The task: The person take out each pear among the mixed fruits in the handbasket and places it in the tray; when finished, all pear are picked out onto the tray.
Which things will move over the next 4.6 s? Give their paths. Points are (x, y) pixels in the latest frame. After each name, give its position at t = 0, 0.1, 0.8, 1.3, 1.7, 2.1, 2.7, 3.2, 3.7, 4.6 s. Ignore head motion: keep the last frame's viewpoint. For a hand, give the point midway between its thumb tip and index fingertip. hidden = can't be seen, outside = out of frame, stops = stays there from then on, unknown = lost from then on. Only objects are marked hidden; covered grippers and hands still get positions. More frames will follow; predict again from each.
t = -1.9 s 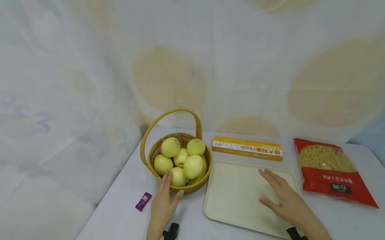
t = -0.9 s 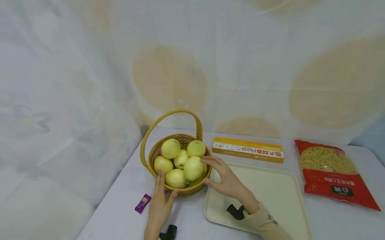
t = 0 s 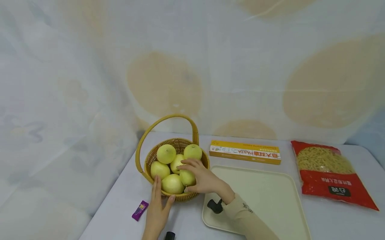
yellow-green pear: (188, 175) (188, 175) (193, 173) (203, 169) (213, 167) (221, 166) (220, 169) stops
right hand: (182, 179) (182, 179) (187, 178) (201, 174) (212, 170) (219, 165) (217, 165) (219, 160) (214, 153) (197, 152)

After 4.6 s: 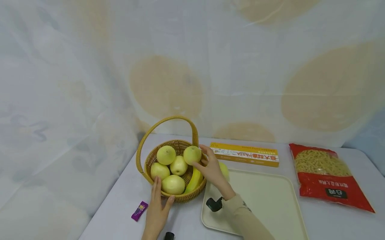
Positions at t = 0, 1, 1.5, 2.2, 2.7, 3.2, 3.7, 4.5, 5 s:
yellow-green pear: (192, 155) (191, 155) (192, 156) (220, 149) (233, 159) (237, 169) (238, 173) stops
right hand: (196, 153) (188, 153) (190, 155) (218, 148) (231, 157) (235, 167) (235, 170) (228, 164) (207, 167)

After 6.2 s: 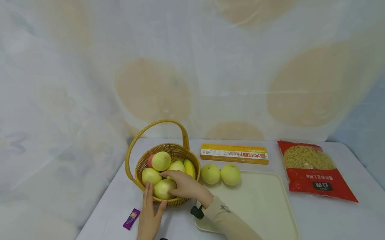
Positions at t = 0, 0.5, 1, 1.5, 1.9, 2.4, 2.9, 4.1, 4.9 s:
yellow-green pear: (165, 189) (162, 189) (163, 185) (173, 173) (194, 161) (222, 154) (245, 158) (251, 174) (251, 176)
right hand: (165, 182) (159, 189) (160, 187) (170, 174) (191, 160) (220, 152) (244, 155) (248, 169) (234, 160)

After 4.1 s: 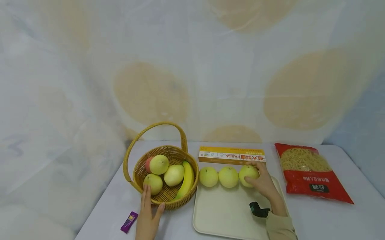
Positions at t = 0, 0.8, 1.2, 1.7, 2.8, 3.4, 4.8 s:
yellow-green pear: (159, 164) (159, 164) (159, 164) (159, 164) (159, 164) (174, 154) (263, 161)
right hand: (246, 171) (232, 162) (204, 159) (178, 153) (157, 160) (172, 151) (262, 159)

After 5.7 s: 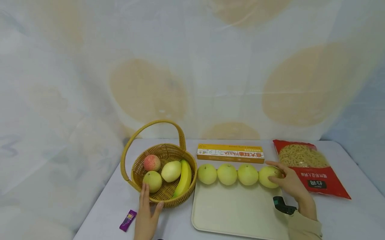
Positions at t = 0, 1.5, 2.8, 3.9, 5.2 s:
yellow-green pear: (171, 171) (171, 171) (171, 171) (169, 174) (188, 160)
right hand: (267, 169) (206, 158) (173, 161) (166, 163) (183, 156)

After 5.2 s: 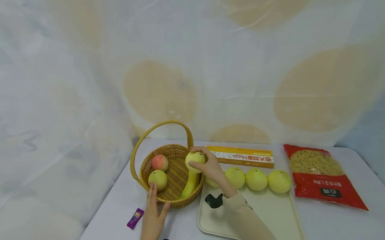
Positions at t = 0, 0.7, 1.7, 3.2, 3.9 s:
yellow-green pear: (196, 161) (209, 172) (213, 194) (209, 198) (209, 198)
right hand: (191, 157) (205, 171) (206, 194) (173, 172) (163, 171)

